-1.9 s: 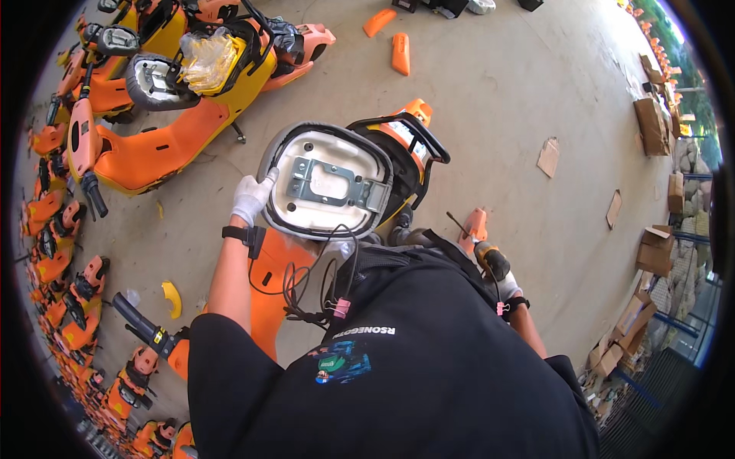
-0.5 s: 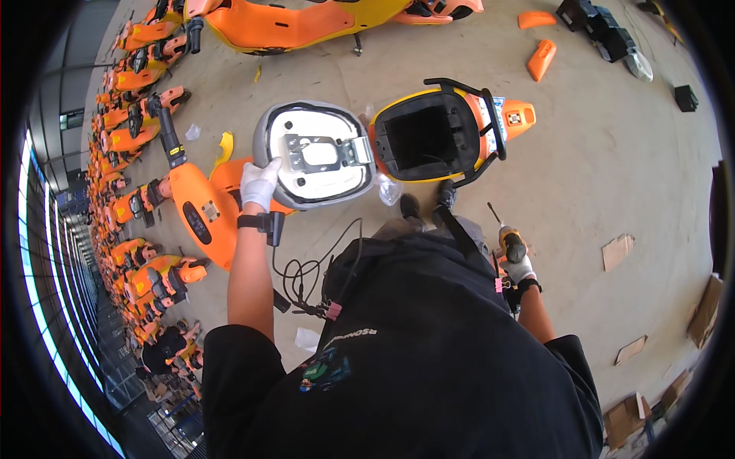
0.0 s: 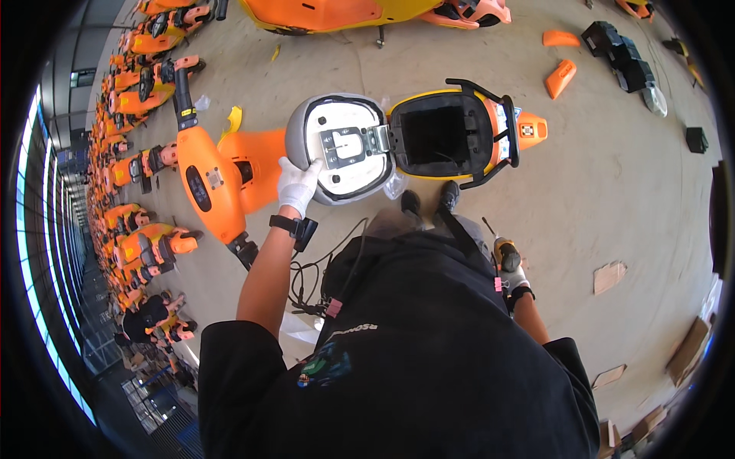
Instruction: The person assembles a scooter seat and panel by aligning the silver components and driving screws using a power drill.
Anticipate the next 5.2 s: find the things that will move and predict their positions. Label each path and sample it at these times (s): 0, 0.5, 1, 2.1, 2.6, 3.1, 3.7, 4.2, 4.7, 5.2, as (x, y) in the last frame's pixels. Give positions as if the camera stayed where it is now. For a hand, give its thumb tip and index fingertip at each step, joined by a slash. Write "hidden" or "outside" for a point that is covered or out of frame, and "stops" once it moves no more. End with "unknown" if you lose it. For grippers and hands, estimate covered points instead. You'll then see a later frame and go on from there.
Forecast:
gray scooter seat with white underside and metal hinge: (339, 149) (341, 151) (337, 151) (336, 147) (335, 148) (328, 137) (339, 164) stops
yellow and black power drill: (505, 254) (519, 239) (507, 235) (505, 239) (503, 244) (503, 242) (509, 264) (508, 257) stops
left hand: (319, 160)/(291, 162) (329, 170)/(298, 167) (324, 170)/(291, 167) (314, 169)/(285, 165) (297, 151)/(271, 156) (378, 132)/(372, 136) (397, 152)/(395, 157) (402, 156)/(393, 147) (403, 156)/(400, 159) (384, 137)/(388, 139)
right hand: (493, 272)/(497, 262) (508, 260)/(512, 255) (495, 257)/(499, 251) (493, 256)/(494, 253) (491, 265)/(493, 256) (490, 261)/(492, 255) (492, 282)/(498, 269) (492, 275)/(499, 265) (493, 274)/(498, 264) (488, 274)/(493, 258)

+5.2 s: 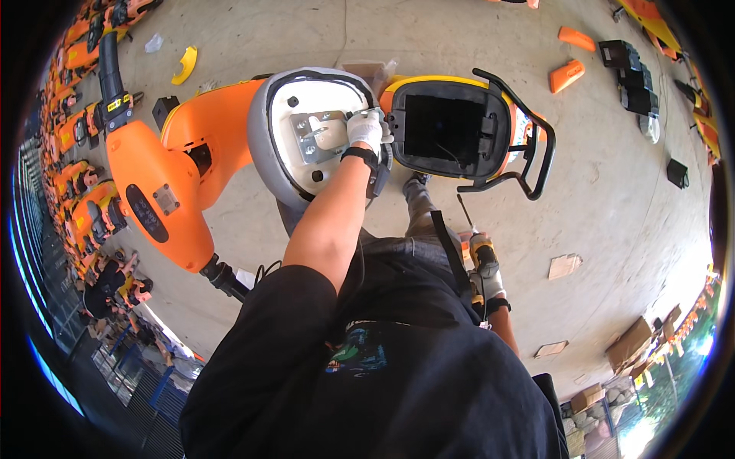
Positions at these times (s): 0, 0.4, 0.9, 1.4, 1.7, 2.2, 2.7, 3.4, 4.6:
yellow and black power drill: (483, 256) (482, 258) (482, 259) (481, 260) (481, 261) (482, 261) (481, 260) (481, 262) (507, 258)
left hand: (376, 111)/(380, 114) (369, 107)/(377, 111) (378, 106)/(381, 115) (375, 109)/(381, 115) (378, 110)/(381, 114) (380, 113)/(374, 114) (377, 113)/(375, 114) (378, 111)/(369, 117) (286, 142)/(278, 126)
right hand: (465, 270)/(472, 254) (464, 273)/(471, 262) (464, 274)/(470, 265) (464, 274)/(470, 264) (464, 274)/(471, 266) (464, 274)/(471, 266) (463, 273)/(471, 266) (463, 273)/(470, 265) (501, 277)/(504, 261)

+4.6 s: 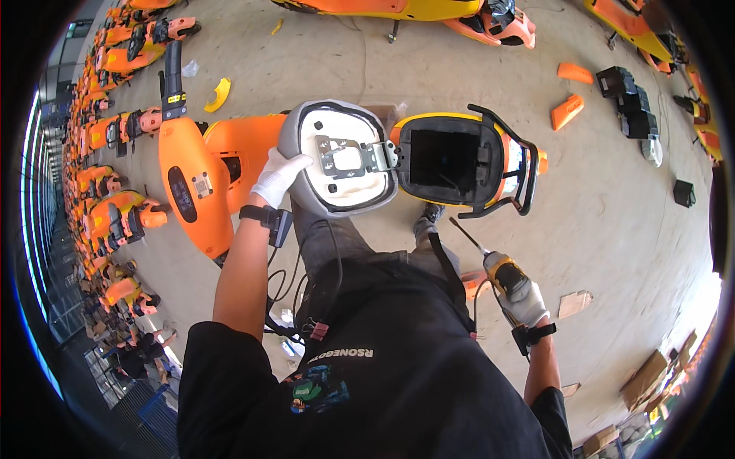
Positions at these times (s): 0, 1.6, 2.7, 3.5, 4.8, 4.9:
yellow and black power drill: (506, 277) (423, 210) (406, 222) (407, 214) (408, 197) (407, 196)
left hand: (307, 159)/(301, 147) (336, 177)/(304, 147) (338, 194)/(308, 157) (344, 187)/(318, 155) (350, 191)/(306, 152) (349, 190)/(305, 151)
right hand: (501, 295)/(503, 280) (430, 227)/(439, 209) (426, 235)/(432, 215) (425, 223)/(430, 206) (427, 205)/(432, 189) (427, 204)/(432, 188)

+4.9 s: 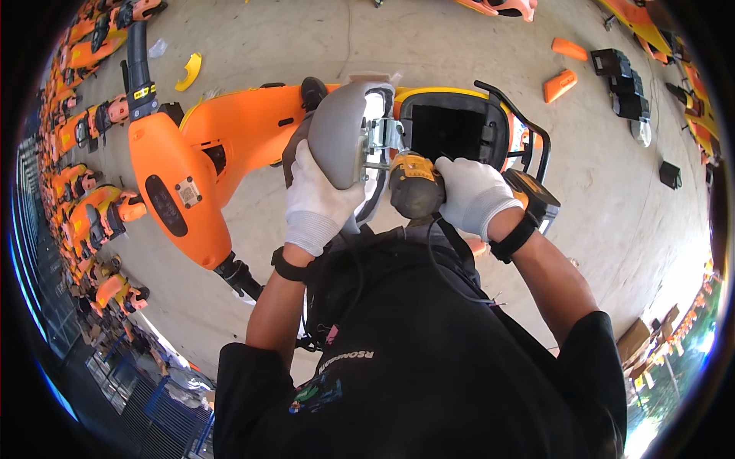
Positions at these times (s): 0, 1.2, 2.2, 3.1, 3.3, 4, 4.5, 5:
yellow and black power drill: (421, 187) (417, 188) (419, 189) (459, 205) (478, 212) (500, 235) (520, 250) (518, 266)
right hand: (443, 195)/(447, 178) (446, 196)/(445, 178) (448, 192)/(448, 175) (475, 218)/(477, 200) (482, 233)/(485, 213) (505, 254)/(505, 246) (508, 267)/(509, 266) (509, 281)/(510, 277)

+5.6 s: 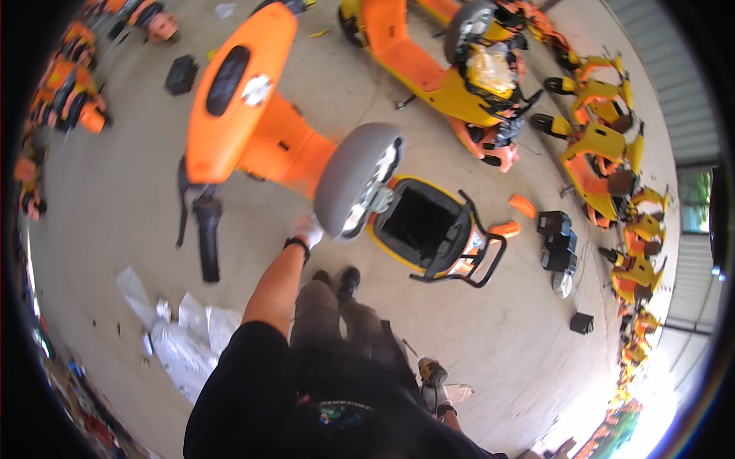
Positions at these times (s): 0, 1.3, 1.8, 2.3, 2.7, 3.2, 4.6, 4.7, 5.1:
yellow and black power drill: (432, 374) (395, 423) (393, 420) (398, 402) (415, 387) (433, 326) (536, 328) (523, 333) (500, 335)
left hand: (319, 226)/(314, 222) (307, 231)/(301, 234) (302, 235)/(295, 238) (297, 237)/(289, 240) (317, 267)/(307, 263) (375, 271)/(367, 273) (424, 233)/(422, 239) (424, 232)/(423, 237) (401, 228)/(406, 228)
right hand: (420, 377)/(421, 374) (380, 428)/(392, 414) (371, 425)/(384, 416) (383, 409)/(388, 403) (401, 397)/(404, 393) (425, 341)/(425, 339) (452, 316)/(455, 305) (453, 320)/(456, 309) (462, 336)/(465, 326)

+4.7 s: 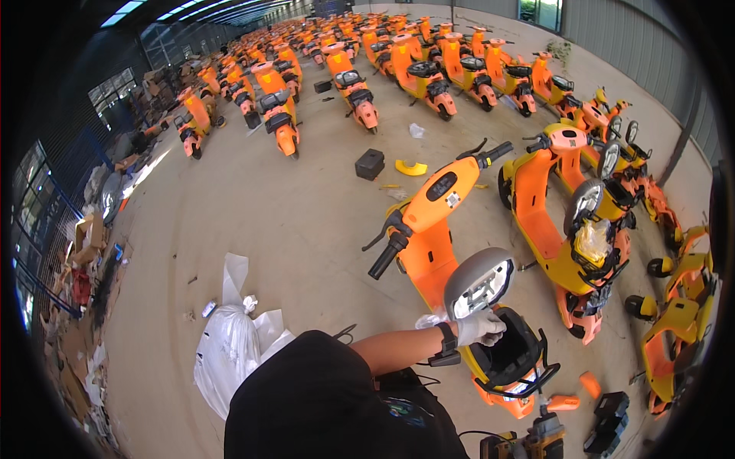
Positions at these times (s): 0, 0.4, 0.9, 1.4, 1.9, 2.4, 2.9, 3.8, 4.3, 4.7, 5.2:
gray scooter seat with white underside and metal hinge: (479, 283) (479, 283) (479, 283) (479, 283) (479, 283) (479, 283) (479, 283) (479, 283) (469, 297) (469, 298) (472, 311)
yellow and black power drill: (543, 437) (523, 435) (511, 437) (492, 439) (470, 442) (468, 437) (466, 434) (484, 394) (490, 377) (496, 363) (507, 342)
small metal screw: hidden (492, 310) (485, 314) (469, 322) (463, 319) (461, 321) (469, 325) hidden hidden hidden hidden
left hand: (504, 325)/(502, 330) (492, 317)/(495, 319) (483, 307)/(487, 313) (469, 310)/(472, 315) (464, 307)/(466, 313) (460, 310)/(464, 315) (468, 313)/(471, 319) (478, 329)/(480, 331) (474, 336)/(477, 337) (476, 336)/(477, 337) (475, 349)/(480, 351)
right hand: (494, 406)/(500, 399) (493, 424)/(499, 417) (487, 437)/(494, 430) (469, 442)/(477, 430) (450, 448)/(457, 440) (453, 444)/(460, 435) (450, 441)/(465, 428) (474, 401)/(487, 393) (483, 383)/(492, 376) (487, 368)/(497, 362) (500, 348)/(506, 342)

